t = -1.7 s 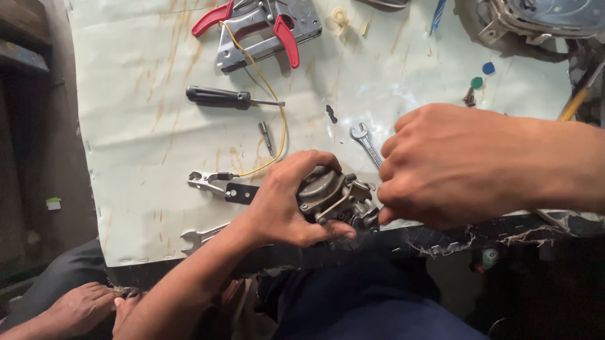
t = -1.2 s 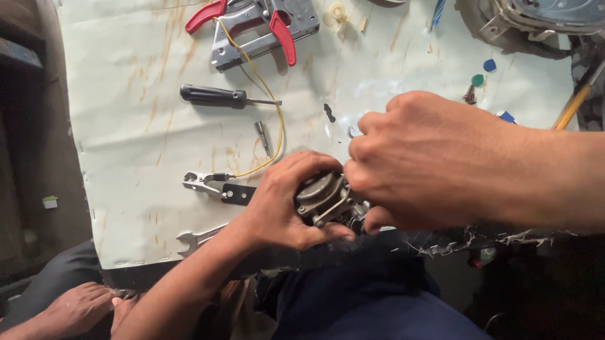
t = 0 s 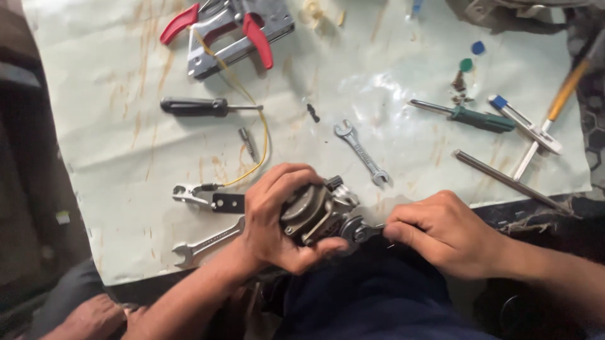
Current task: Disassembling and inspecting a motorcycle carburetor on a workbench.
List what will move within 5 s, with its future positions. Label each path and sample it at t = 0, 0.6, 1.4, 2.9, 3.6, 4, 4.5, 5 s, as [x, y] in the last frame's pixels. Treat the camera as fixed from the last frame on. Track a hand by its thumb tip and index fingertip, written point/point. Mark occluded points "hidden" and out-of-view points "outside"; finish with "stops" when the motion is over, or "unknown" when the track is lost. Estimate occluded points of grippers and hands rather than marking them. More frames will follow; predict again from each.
metal carburetor: [321, 217] [323, 213] [324, 215] [307, 216] [333, 197] [390, 177] [387, 177] [383, 185]
open-end wrench with yellow band: [380, 229] [376, 232] hidden [421, 186] [440, 185] stops
left hand: [345, 240]/[317, 180] [348, 235]/[314, 178] [348, 237]/[312, 178] [281, 206]/[281, 144] [287, 189]/[299, 176] [296, 209]/[315, 176] [328, 235]/[324, 159] [337, 244]/[328, 167]
right hand: [387, 232]/[397, 237] [380, 236]/[386, 258] [376, 244]/[369, 272] [409, 193]/[427, 176] [365, 205]/[355, 164] [435, 172]/[384, 179] [428, 174]/[378, 175] [421, 185]/[384, 172]

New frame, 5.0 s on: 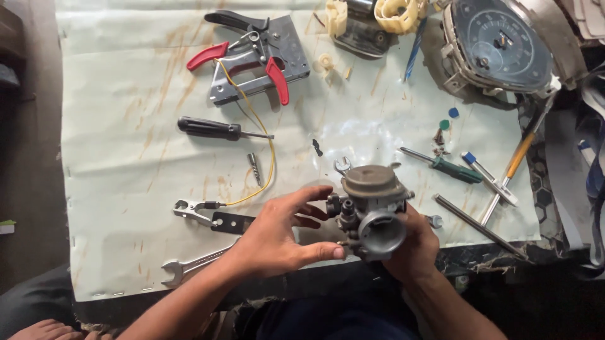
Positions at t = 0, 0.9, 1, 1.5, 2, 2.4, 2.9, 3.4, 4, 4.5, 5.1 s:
metal carburetor: [372, 211] [375, 218] [375, 215] [342, 215] [378, 227] [582, 211] hidden hidden hidden outside outside
adjustment screw with spring: [254, 169] [254, 169] [254, 169] [254, 169] [254, 169] [254, 169] [254, 169] [254, 169] [254, 169] [287, 192] [322, 216]
left hand: [340, 257]/[330, 189] [336, 241]/[330, 188] [335, 237]/[333, 183] [341, 230]/[325, 182] [356, 229]/[342, 181] [444, 280]/[440, 209] [249, 276]/[208, 255] [198, 272]/[192, 257] [226, 256]/[230, 234] [236, 176]/[248, 160] [321, 223]/[324, 213]
right hand: [406, 213]/[373, 199] [408, 241]/[380, 180] [400, 242]/[383, 181] [347, 244]/[369, 207] [348, 280]/[416, 211] [496, 217]/[581, 185] unknown

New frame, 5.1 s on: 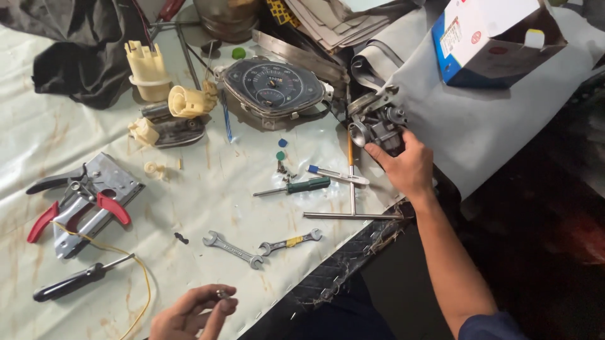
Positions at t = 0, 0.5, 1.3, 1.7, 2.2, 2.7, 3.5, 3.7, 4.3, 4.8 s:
metal carburetor: [380, 126] [259, 222] outside outside outside outside outside stops
adjustment screw with spring: [222, 295] [141, 339] [176, 307] [187, 304] [226, 297] [214, 304] [222, 305] [222, 305] [218, 313] [219, 314]
left hand: [223, 301]/[223, 290] [155, 334]/[148, 323] [176, 334]/[170, 329] outside/[151, 322] outside/[147, 311] outside/[172, 309] outside/[172, 312] stops
right hand: [366, 147]/[388, 137] [296, 233]/[285, 177] [200, 319]/[179, 307] [201, 324]/[187, 316] [237, 292]/[224, 283] [227, 301]/[217, 290] [235, 305]/[223, 295] [236, 306]/[222, 296] [229, 317]/[218, 305] [222, 319]/[223, 302]

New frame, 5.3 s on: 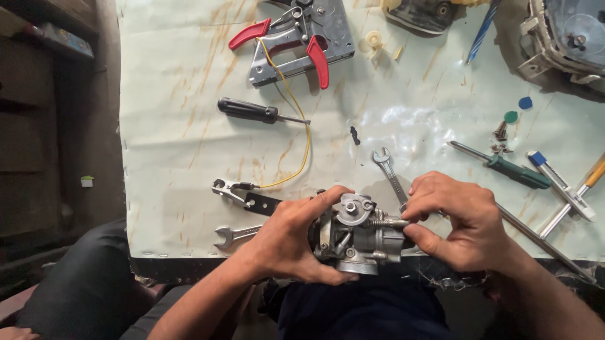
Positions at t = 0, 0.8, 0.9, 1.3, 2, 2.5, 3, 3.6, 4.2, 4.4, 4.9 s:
metal carburetor: [358, 236] [360, 237] [359, 237] [359, 238] [359, 237] [358, 237] [359, 235] [360, 235] [357, 235] [357, 235] [361, 214]
adjustment screw with spring: [389, 223] [389, 224] [388, 224] [389, 225] [388, 224] [388, 223] [386, 220] [390, 223] [388, 221] [386, 219] [385, 194]
left hand: [350, 278]/[352, 193] [350, 279]/[353, 195] [350, 277]/[352, 195] [349, 278]/[353, 193] [348, 279]/[351, 193] [348, 279]/[351, 194] [348, 278]/[350, 189] [347, 279]/[351, 185] [346, 277]/[349, 185] [345, 277]/[348, 185] [339, 237]/[350, 168]
right hand: [407, 230]/[407, 215] [403, 232]/[405, 212] [403, 232]/[406, 218] [405, 232]/[405, 215] [402, 227]/[406, 220] [403, 227]/[405, 220] [403, 224]/[406, 216] [405, 227]/[405, 211] [411, 225]/[407, 211] [408, 221]/[409, 211] [401, 204]/[401, 195]

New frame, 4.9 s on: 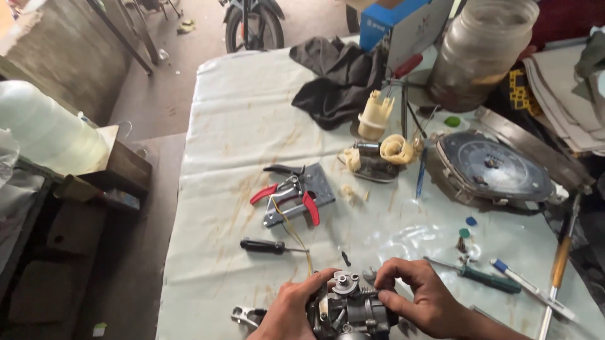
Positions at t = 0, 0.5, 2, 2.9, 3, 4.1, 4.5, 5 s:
metal carburetor: [352, 310] [346, 309] [345, 312] [349, 317] [349, 316] [350, 317] [344, 316] [341, 316]
adjustment screw with spring: [370, 292] [366, 296] [366, 296] [369, 300] [371, 300] [373, 310] [364, 303] [362, 303]
black-handled screwdriver: [272, 247] [272, 247] [272, 247] [272, 247] [272, 247] [272, 247] [272, 247] [279, 222]
left hand: [336, 332]/[339, 272] [328, 319]/[331, 274] outside/[339, 278] outside/[338, 276] outside/[341, 277] outside/[337, 276] outside/[328, 276] outside/[326, 275]
right hand: [383, 299]/[382, 292] [385, 302]/[382, 291] [379, 296]/[381, 291] [381, 303]/[382, 298] [384, 306]/[379, 290] [463, 307]/[464, 295] [333, 262]/[334, 255] [281, 234]/[269, 211]

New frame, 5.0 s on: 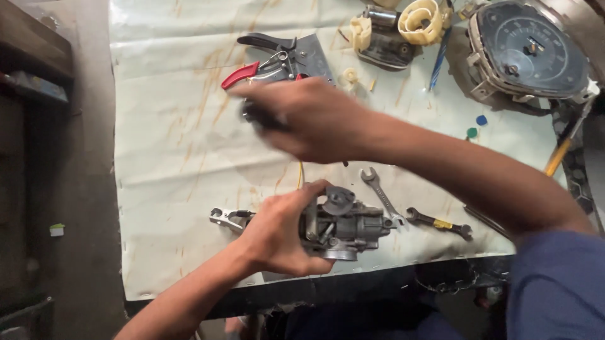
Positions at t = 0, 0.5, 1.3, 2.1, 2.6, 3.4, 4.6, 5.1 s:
metal carburetor: [344, 225] [344, 226] [347, 226] [342, 220] [342, 221] [341, 221] [335, 222] [331, 220]
adjustment screw with spring: [369, 211] [363, 210] [368, 210] [359, 196] [359, 196] [358, 196] [353, 202] [351, 208]
black-handled screwdriver: [269, 118] [459, 232] [450, 215] [438, 190] [437, 193] [439, 193] [430, 198] [420, 204]
left hand: [323, 260]/[326, 182] [324, 257]/[332, 186] [329, 258]/[334, 184] [326, 249]/[322, 183] [327, 249]/[321, 184] [328, 250]/[318, 182] [320, 251]/[311, 187] [305, 232]/[310, 191]
right hand: [272, 134]/[254, 103] [466, 239]/[474, 219] [455, 223]/[463, 204] [446, 205]/[451, 175] [455, 194]/[458, 171] [453, 204]/[463, 164] [442, 206]/[451, 184] [431, 209]/[439, 188]

